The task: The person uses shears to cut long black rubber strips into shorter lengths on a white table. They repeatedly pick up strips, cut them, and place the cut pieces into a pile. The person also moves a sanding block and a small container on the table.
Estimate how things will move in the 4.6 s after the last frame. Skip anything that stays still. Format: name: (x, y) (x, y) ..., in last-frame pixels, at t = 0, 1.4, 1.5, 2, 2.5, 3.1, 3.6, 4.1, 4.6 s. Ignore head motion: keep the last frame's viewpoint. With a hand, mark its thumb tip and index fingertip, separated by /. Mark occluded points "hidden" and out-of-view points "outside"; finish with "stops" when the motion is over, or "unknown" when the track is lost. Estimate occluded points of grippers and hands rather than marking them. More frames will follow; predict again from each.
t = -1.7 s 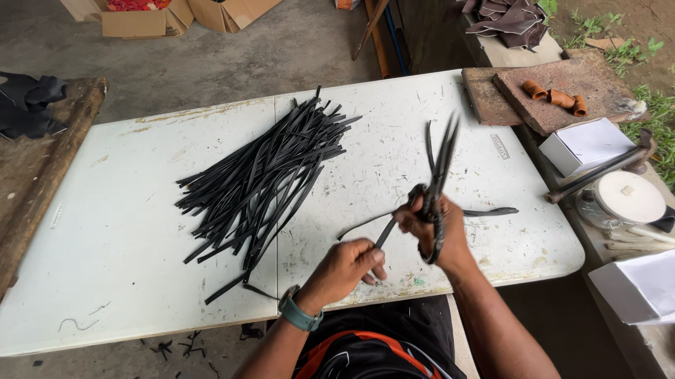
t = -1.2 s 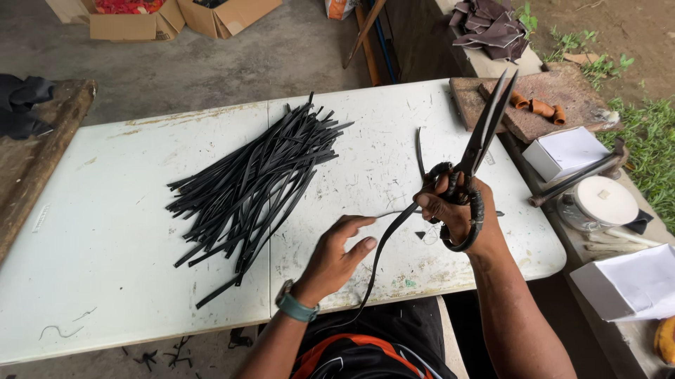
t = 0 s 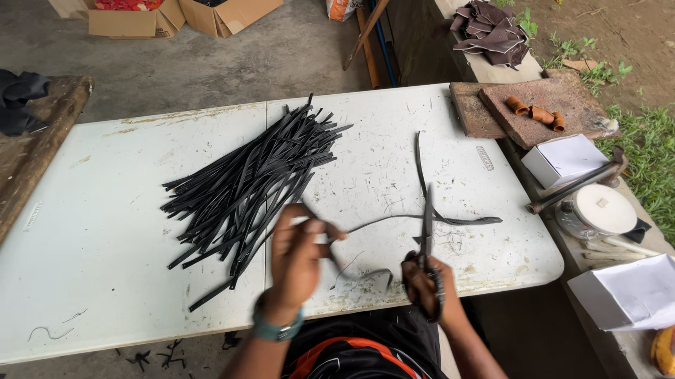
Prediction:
large metal shears: (426, 256) (477, 165) (477, 178) (441, 286) (412, 296) (413, 292) (427, 263) (425, 244) (438, 243)
black rubber strip: (335, 258) (278, 238) stops
black rubber strip: (401, 216) (343, 239) (339, 242) (285, 250) (268, 268) (267, 270) (340, 294) (327, 284) (331, 287)
black rubber strip: (421, 174) (449, 177) (452, 178) (440, 181) (426, 199) (413, 209) (386, 236) stops
left hand: (314, 224)/(321, 213) (270, 277)/(262, 272) (286, 275)/(275, 260) (373, 227)/(374, 226) (374, 256)/(382, 240) (374, 250)/(381, 234) (371, 242)/(369, 233) (360, 241)/(366, 236) (366, 246)/(371, 241)
right hand: (406, 264)/(407, 277) (463, 170)/(476, 172) (463, 184)/(477, 191) (438, 294)/(438, 316) (408, 312)/(414, 303) (404, 311)/(417, 321) (398, 279)/(406, 279) (435, 251)/(454, 241) (453, 242)/(467, 238)

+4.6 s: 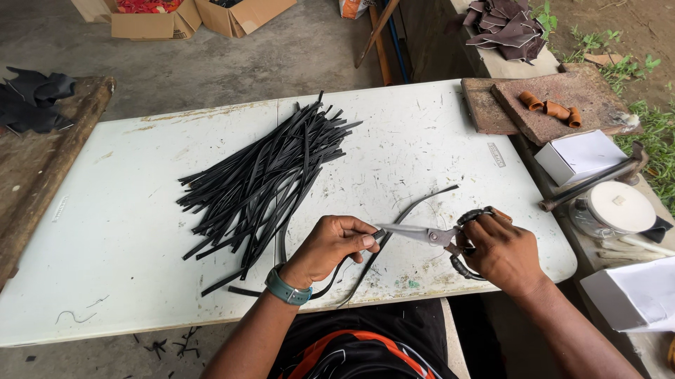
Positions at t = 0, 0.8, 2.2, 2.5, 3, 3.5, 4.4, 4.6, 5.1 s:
large metal shears: (442, 238) (493, 241) (567, 154) (522, 147) (531, 165) (465, 177) (509, 204) (502, 188) (512, 137)
black rubber strip: (333, 278) (264, 102) hidden hidden hidden hidden hidden hidden hidden
black rubber strip: (390, 230) (390, 230) (546, 238) (481, 198) (466, 172) (404, 227) (465, 222) (455, 225) (414, 215)
left hand: (370, 240)/(375, 235) (271, 105)/(262, 94) (376, 227)/(377, 206) (471, 320)/(475, 294) (444, 190)/(448, 184) (419, 196)/(420, 203) (451, 225)/(451, 231) (436, 245)/(436, 253) (357, 277)/(363, 275)
right hand: (458, 237)/(472, 232) (477, 253)/(493, 266) (582, 180)/(569, 162) (524, 160)/(536, 152) (495, 171)/(503, 158) (431, 203)/(445, 187) (479, 227)/(483, 219) (465, 204)/(479, 199) (473, 154)/(489, 153)

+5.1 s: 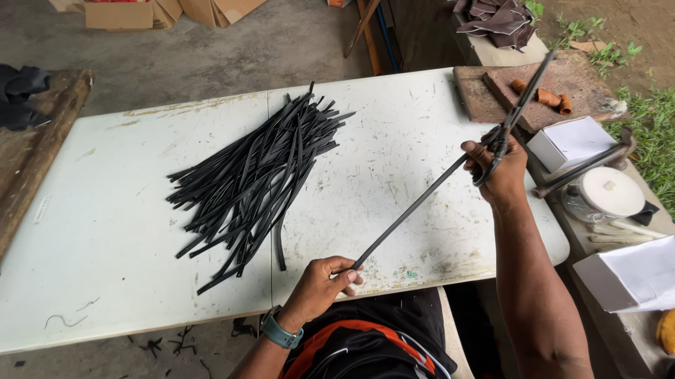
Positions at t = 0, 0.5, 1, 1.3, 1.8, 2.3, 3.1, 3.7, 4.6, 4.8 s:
large metal shears: (508, 124) (512, 130) (396, 220) (396, 214) (539, 195) (564, 233) (529, 225) (456, 253) (476, 241) (474, 239)
black rubber strip: (411, 208) (410, 205) (411, 206) (431, 207) (406, 237) (409, 233) (367, 236) (318, 245) (332, 210) (321, 237)
left hand: (354, 272)/(360, 269) (349, 262)/(351, 261) (348, 232)/(355, 231) (356, 230)/(362, 229) (365, 230)/(348, 214) (358, 231)/(348, 215) (449, 218)/(449, 206) (430, 207)/(432, 214) (402, 220)/(415, 212) (402, 218)/(408, 210)
right hand: (469, 142)/(485, 140) (473, 139)/(489, 140) (375, 252)/(390, 232) (370, 236)/(385, 228) (505, 222)/(516, 214) (546, 247)/(565, 247) (507, 228)/(507, 244) (449, 268)/(446, 282) (477, 254)/(500, 249) (481, 252)/(499, 241)

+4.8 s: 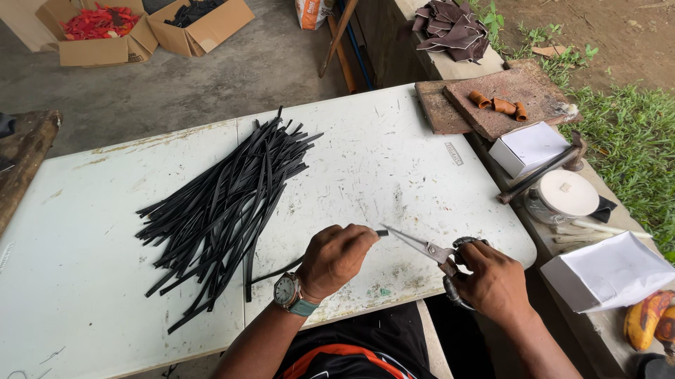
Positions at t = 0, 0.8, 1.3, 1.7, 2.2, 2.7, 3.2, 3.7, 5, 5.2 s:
large metal shears: (441, 256) (446, 240) (437, 229) (437, 229) (437, 229) (437, 229) (437, 229) (475, 236) (508, 227) (503, 225)
black rubber strip: (290, 267) (299, 258) (299, 258) (296, 226) (301, 221) (302, 215) stops
left hand: (367, 241)/(372, 234) (324, 196)/(314, 173) (181, 322)/(153, 300) (211, 306)/(203, 297) (233, 301)/(208, 280) (264, 254)/(241, 225) (244, 249)/(222, 224) (405, 291)/(403, 255) (444, 131)/(435, 141) (439, 135)/(429, 144)
right hand: (449, 268)/(464, 256) (455, 260)/(470, 243) (333, 272)/(325, 253) (275, 267)/(273, 259) (258, 266)/(252, 253) (306, 241)/(313, 207) (317, 231)/(322, 202) (446, 211)/(444, 200) (470, 206)/(474, 194) (471, 206)/(475, 194)

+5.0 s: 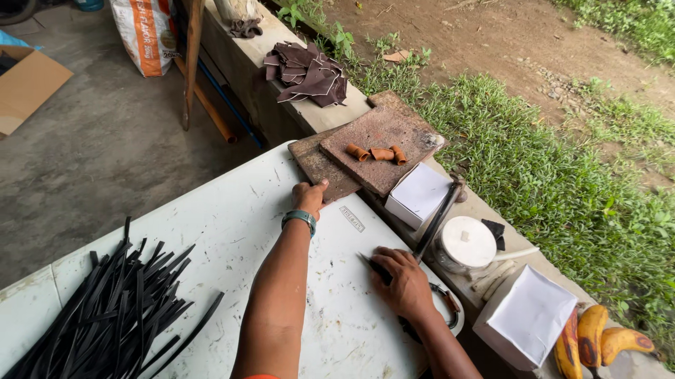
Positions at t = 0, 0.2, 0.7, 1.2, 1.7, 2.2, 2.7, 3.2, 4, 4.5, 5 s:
large metal shears: (417, 295) (412, 291) (414, 287) (415, 282) (411, 286) (411, 286) (411, 286) (405, 312) (389, 321) (393, 319) (366, 326)
dark wooden board: (322, 168) (316, 172) (292, 196) (265, 242) (260, 305) (267, 354) outside outside outside outside outside
reddish square sanding slab: (380, 148) (375, 152) (354, 169) (330, 197) (321, 237) (322, 263) (318, 307) (278, 366) outside outside outside
orange pipe fittings: (379, 154) (374, 157) (351, 178) (326, 218) (323, 275) (326, 322) outside outside outside outside outside
left hand: (327, 179)/(321, 188) (322, 185)/(315, 195) (294, 206)/(287, 213) (275, 249)/(271, 255) (276, 303)/(273, 308) (290, 345)/(286, 345) outside outside outside outside outside
right hand: (374, 274)/(375, 257) (376, 272)/(376, 255) (378, 266)/(378, 251) (385, 255)/(389, 237) (398, 252)/(407, 223) (402, 247)/(405, 222) (407, 241)/(403, 220) (366, 308)/(355, 277) (366, 331)/(359, 316) (364, 292)/(365, 278) (297, 290)/(303, 267)

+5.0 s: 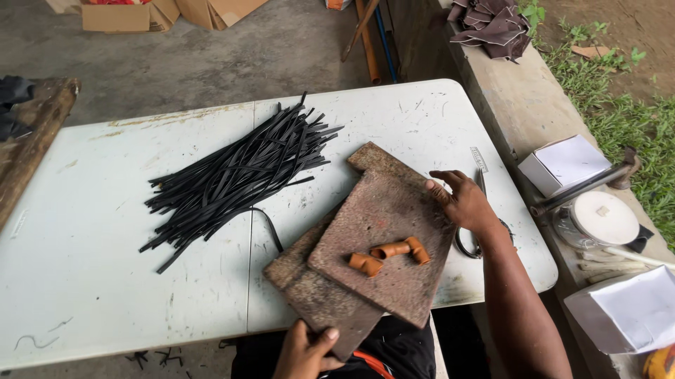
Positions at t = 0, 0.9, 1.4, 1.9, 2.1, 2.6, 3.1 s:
black rubber strip: (270, 224) (276, 225) (289, 166) hidden hidden hidden hidden
dark wooden board: (319, 293) (356, 294) (369, 305) (308, 278) (317, 288) (293, 260) (294, 259)
reddish square sanding slab: (387, 244) (410, 241) (421, 243) (382, 235) (386, 240) (369, 262) (378, 267)
orange pipe fittings: (390, 251) (415, 246) (422, 249) (383, 244) (390, 251) (371, 276) (368, 266)
left hand: (333, 326)/(323, 318) (292, 274)/(297, 268) (294, 167)/(291, 159) (368, 344)/(366, 286) (345, 329)/(334, 273) (314, 287)/(305, 234) (291, 305)/(296, 242)
right hand: (428, 184)/(433, 177) (379, 334)/(380, 346) (394, 335)/(392, 350) (447, 287)/(428, 279) (426, 177)/(440, 180) (426, 213)/(447, 227) (451, 237)/(468, 249)

